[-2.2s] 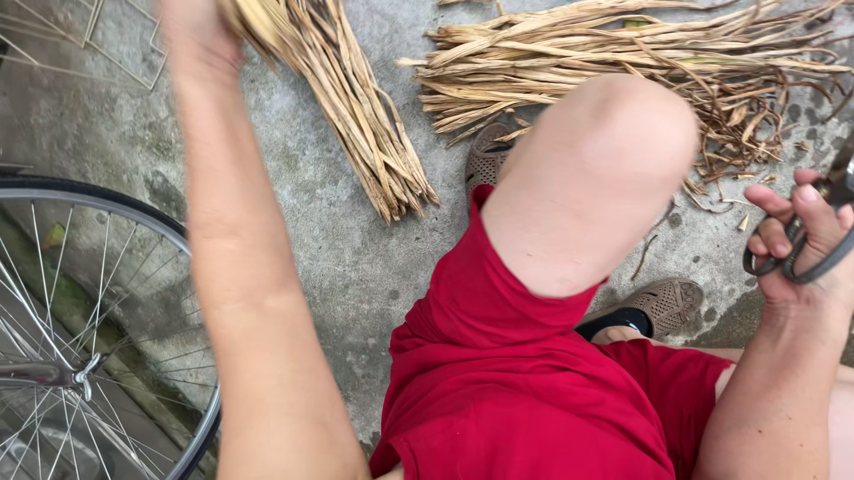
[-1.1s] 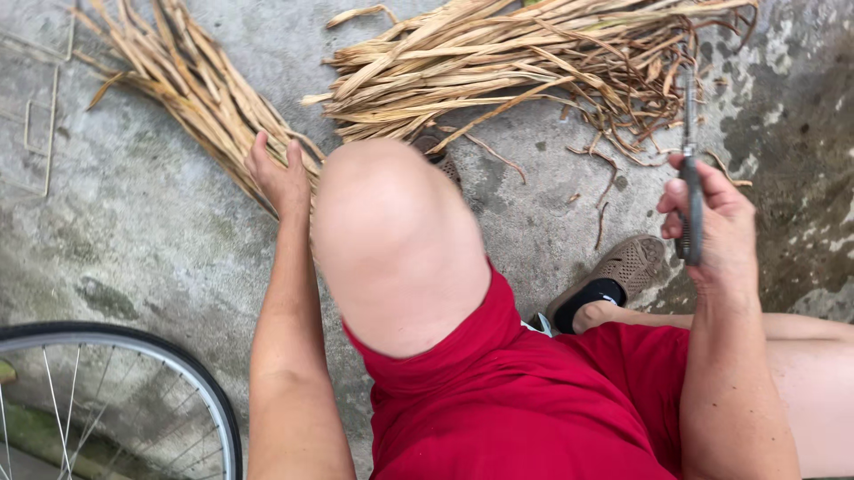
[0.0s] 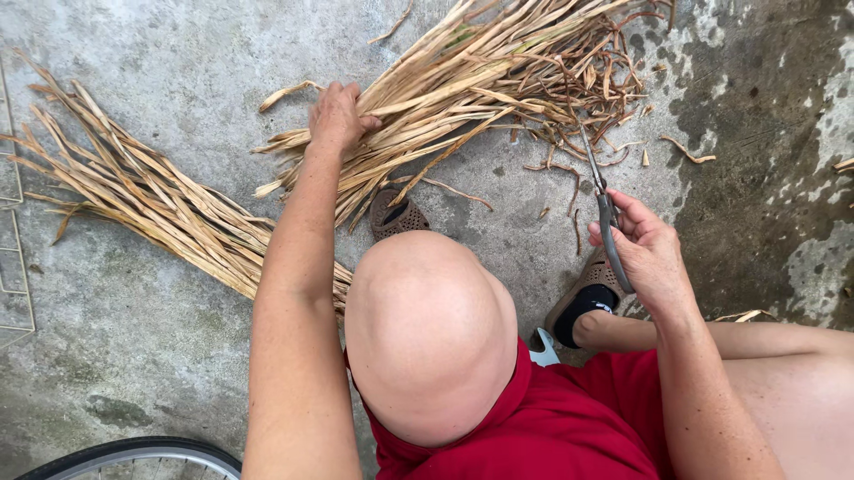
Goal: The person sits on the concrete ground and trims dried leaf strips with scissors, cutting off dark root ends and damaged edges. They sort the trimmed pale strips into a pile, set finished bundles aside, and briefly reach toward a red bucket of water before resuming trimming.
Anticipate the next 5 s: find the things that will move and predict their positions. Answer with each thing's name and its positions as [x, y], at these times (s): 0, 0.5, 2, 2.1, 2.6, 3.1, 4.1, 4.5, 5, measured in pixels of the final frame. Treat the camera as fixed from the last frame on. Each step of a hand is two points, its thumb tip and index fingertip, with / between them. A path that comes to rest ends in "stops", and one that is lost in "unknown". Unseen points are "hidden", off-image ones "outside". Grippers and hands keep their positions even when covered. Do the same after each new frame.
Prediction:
large dark metal scissors: [602, 195] [613, 199] [757, 251] [793, 233] [679, 236] [811, 278] [788, 281] [781, 282] [739, 270]
bundle of dried leaf strips: [420, 83] [420, 83] [739, 192] [787, 187] [664, 172] [695, 236] [706, 234] [709, 241] [710, 244]
left hand: [387, 124]/[363, 99] [373, 112]/[363, 88] outside/[806, 455] [722, 420]/[683, 317] [736, 172]/[706, 115] [758, 217]/[760, 194] [755, 270]/[746, 236] [758, 276]/[748, 225] [758, 278]/[750, 231]
right hand: [597, 225]/[605, 192] [606, 232]/[617, 191] [688, 292]/[731, 213] [711, 285]/[752, 200] [624, 281]/[656, 209] [754, 303]/[838, 213] [748, 345]/[778, 233] [735, 340]/[767, 233] [679, 315]/[745, 239]

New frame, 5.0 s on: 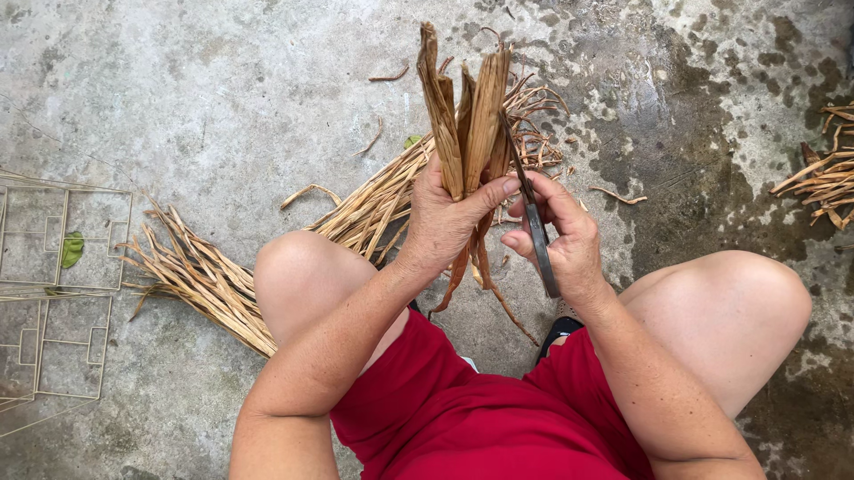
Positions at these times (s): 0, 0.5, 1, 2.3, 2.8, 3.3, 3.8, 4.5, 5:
large dark metal scissors: [527, 196] [530, 196] [532, 192] [653, 140] [636, 151] [639, 155] [639, 159] [547, 185] [555, 184]
bundle of dried leaf strips: [468, 167] [469, 168] [472, 164] [502, 178] [509, 184] [516, 192] [517, 193] [486, 171] [494, 175]
left hand: [507, 182]/[494, 155] [497, 173]/[493, 162] [503, 172]/[498, 163] [525, 184]/[528, 189] [545, 206]/[538, 182] [539, 207]/[548, 198] [537, 204]/[542, 197] [517, 175]/[514, 167] [527, 180]/[524, 175]
right hand: [500, 239]/[524, 175] [496, 236]/[525, 170] [502, 236]/[523, 185] [589, 187]/[614, 147] [569, 193]/[598, 151] [566, 198]/[606, 152] [569, 194]/[604, 155] [506, 230]/[548, 175] [524, 216]/[546, 183]

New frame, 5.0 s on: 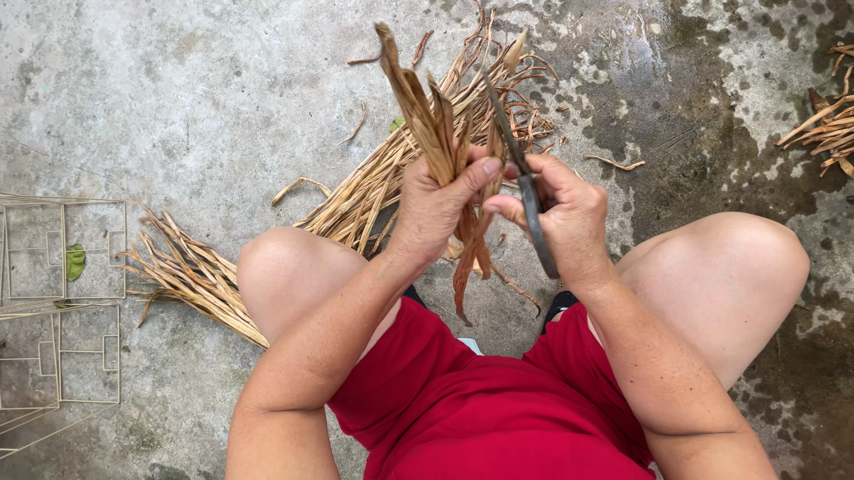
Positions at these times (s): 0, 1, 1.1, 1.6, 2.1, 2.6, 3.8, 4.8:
large dark metal scissors: [520, 164] [596, 113] [599, 112] [519, 162] [508, 165] [557, 153] [589, 118] [502, 162]
bundle of dried leaf strips: [454, 160] [497, 174] [493, 174] [450, 158] [448, 162] [474, 164] [467, 170] [441, 161]
left hand: [488, 163]/[487, 157] [517, 193]/[525, 175] [506, 181]/[521, 177] [464, 150]/[474, 141] [469, 152]/[477, 149] [504, 180]/[497, 139] [497, 179]/[506, 163] [472, 154]/[468, 120]
right hand: [489, 203]/[512, 163] [537, 169]/[559, 123] [542, 169]/[562, 123] [486, 196]/[505, 155] [481, 197]/[492, 175] [498, 183]/[528, 146] [535, 162]/[557, 117] [464, 202]/[499, 163]

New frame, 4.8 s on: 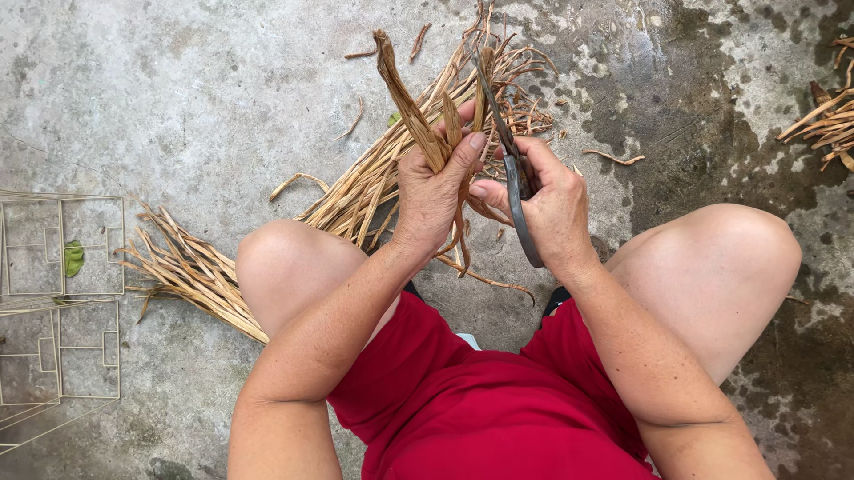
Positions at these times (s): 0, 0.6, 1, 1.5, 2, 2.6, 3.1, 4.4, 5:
large dark metal scissors: [508, 149] [564, 122] [551, 128] [582, 112] [505, 152] [519, 147] [504, 148] [456, 281] [638, 106]
bundle of dried leaf strips: [447, 149] [456, 152] [500, 157] [482, 155] [448, 146] [457, 148] [447, 138] [370, 155] [312, 140]
left hand: [479, 142]/[475, 107] [482, 146]/[486, 116] [524, 191]/[507, 145] [506, 164]/[500, 143] [477, 143]/[472, 135] [483, 145]/[482, 132] [470, 120]/[481, 107] [307, 40]/[331, 28] [287, 63]/[316, 64]
right hand: [470, 190]/[505, 151] [511, 153]/[534, 129] [501, 163]/[532, 121] [523, 159]/[544, 121] [477, 199]/[504, 137] [488, 180]/[505, 163] [459, 205]/[489, 148] [466, 298]/[442, 272] [597, 153]/[614, 105]

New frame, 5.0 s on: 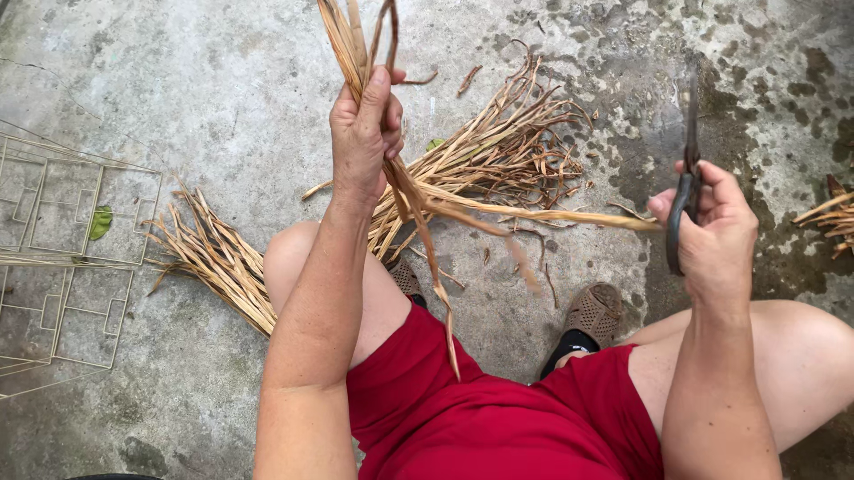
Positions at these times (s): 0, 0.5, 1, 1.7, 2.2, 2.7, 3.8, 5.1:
large dark metal scissors: [690, 167] [557, 197] [609, 191] [651, 186] [622, 198] [586, 200] [642, 176] [611, 175]
bundle of dried leaf strips: [387, 147] [462, 141] [451, 134] [464, 147] [476, 169] [462, 167] [438, 153] [561, 199]
left hand: [384, 76]/[405, 81] [492, 136]/[496, 137] [467, 133]/[485, 138] [467, 158]/[486, 178] [471, 194]/[483, 203] [446, 179]/[468, 205] [416, 163]/[447, 193] [551, 151]/[548, 113]
right hand: [645, 203]/[667, 162] [539, 244]/[560, 189] [577, 224]/[586, 187] [617, 211]/[619, 190] [603, 238]/[604, 200] [575, 231]/[567, 214] [650, 194]/[606, 176] [567, 173]/[579, 150]

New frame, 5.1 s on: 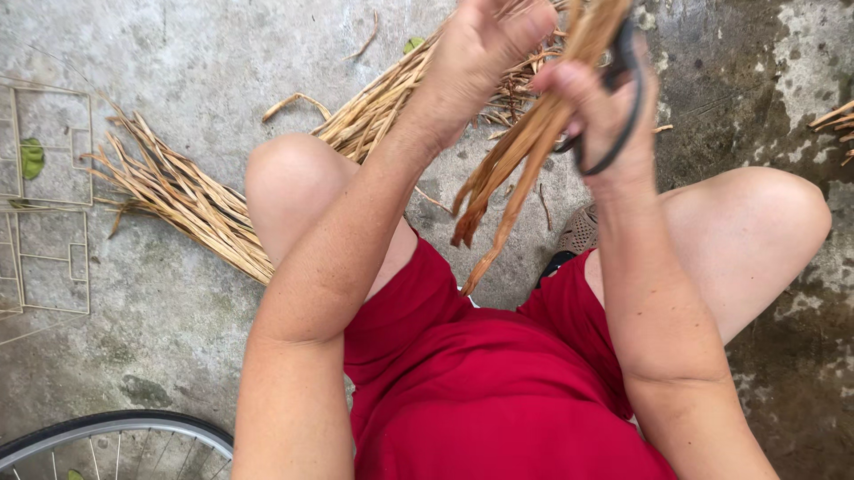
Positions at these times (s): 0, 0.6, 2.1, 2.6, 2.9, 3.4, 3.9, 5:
large dark metal scissors: [617, 73] [786, 86] hidden hidden hidden [665, 69] [634, 23] [623, 28]
bundle of dried leaf strips: [554, 107] [647, 111] hidden [189, 219] [211, 222] hidden hidden hidden
left hand: [544, 41]/outside [552, 205]/[567, 176] unknown
right hand: [562, 72]/[579, 40] outside/[798, 29] unknown

